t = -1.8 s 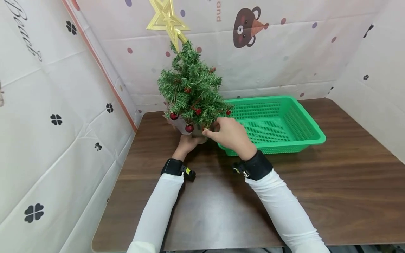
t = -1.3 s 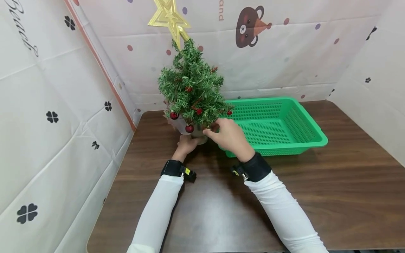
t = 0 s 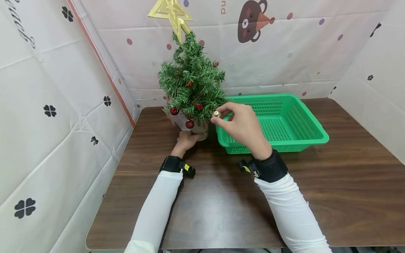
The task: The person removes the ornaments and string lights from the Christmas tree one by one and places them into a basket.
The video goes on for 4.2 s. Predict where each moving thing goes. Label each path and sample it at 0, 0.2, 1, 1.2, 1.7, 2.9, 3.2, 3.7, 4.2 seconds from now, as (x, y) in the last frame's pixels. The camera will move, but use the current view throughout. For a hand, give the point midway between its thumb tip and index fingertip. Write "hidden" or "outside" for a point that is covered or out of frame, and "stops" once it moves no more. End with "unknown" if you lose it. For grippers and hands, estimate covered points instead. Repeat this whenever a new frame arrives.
small gold bauble: (216, 114) (220, 112) (247, 118) (243, 127) (233, 143) hidden hidden hidden hidden
right hand: (215, 117) (219, 116) (247, 120) (245, 130) (234, 144) (227, 147) (226, 138) (217, 123) (216, 91)

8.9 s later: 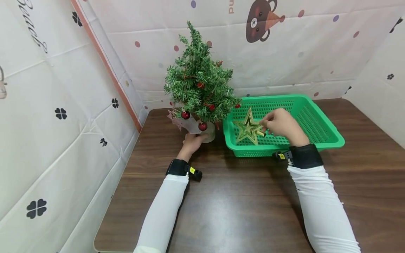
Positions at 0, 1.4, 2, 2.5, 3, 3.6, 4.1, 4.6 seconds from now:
gold star tree topper: (249, 129) (248, 138) (254, 140) stops
shiny red bauble: (202, 126) (202, 126) (202, 126) (202, 126) (206, 125) (210, 123) (215, 118) (220, 113)
right hand: (264, 125) (258, 134) (240, 125) (215, 130) (205, 127) (209, 123) (213, 119) (219, 114)

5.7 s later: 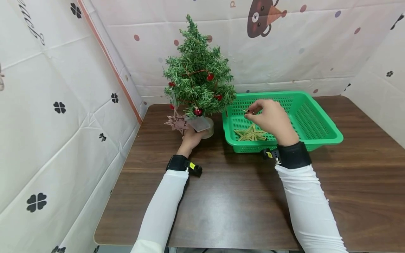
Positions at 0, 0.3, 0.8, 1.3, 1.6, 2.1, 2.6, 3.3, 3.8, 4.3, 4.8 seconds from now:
shiny red bauble: (249, 112) (254, 121) (259, 129) (252, 136) (246, 137) stops
shiny red bauble: (197, 111) (197, 111) (197, 111) (197, 111) (197, 111) (197, 111) (197, 111) (209, 109) (210, 112) (215, 109) (221, 103)
right hand: (249, 114) (255, 122) (258, 133) (252, 136) (249, 138) (242, 135) (221, 121) (210, 110) (207, 112) (212, 109) (219, 102)

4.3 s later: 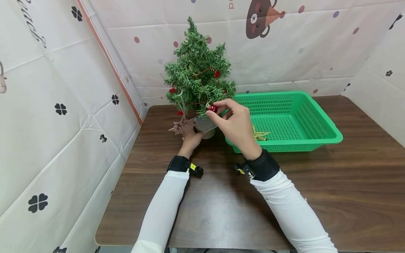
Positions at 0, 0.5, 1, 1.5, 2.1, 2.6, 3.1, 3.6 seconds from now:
shiny red bauble: (213, 109) (219, 103) (227, 98) (233, 94) (252, 102) (256, 130) (253, 135) (252, 138)
right hand: (211, 109) (218, 103) (226, 98) (231, 94) (252, 103) (255, 131) (253, 138) (248, 132)

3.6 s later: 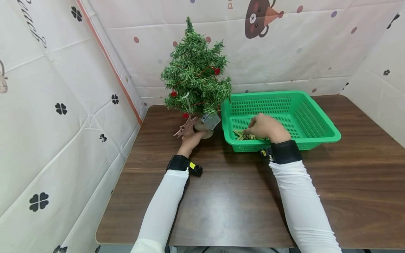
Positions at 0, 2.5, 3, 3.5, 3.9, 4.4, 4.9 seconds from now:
pink snowflake ornament: (187, 127) (185, 121) (179, 116) (179, 109) (206, 104) (254, 105) (255, 121)
right hand: (247, 131) (191, 112) (185, 107) (188, 99) (220, 90) (264, 93) (262, 111)

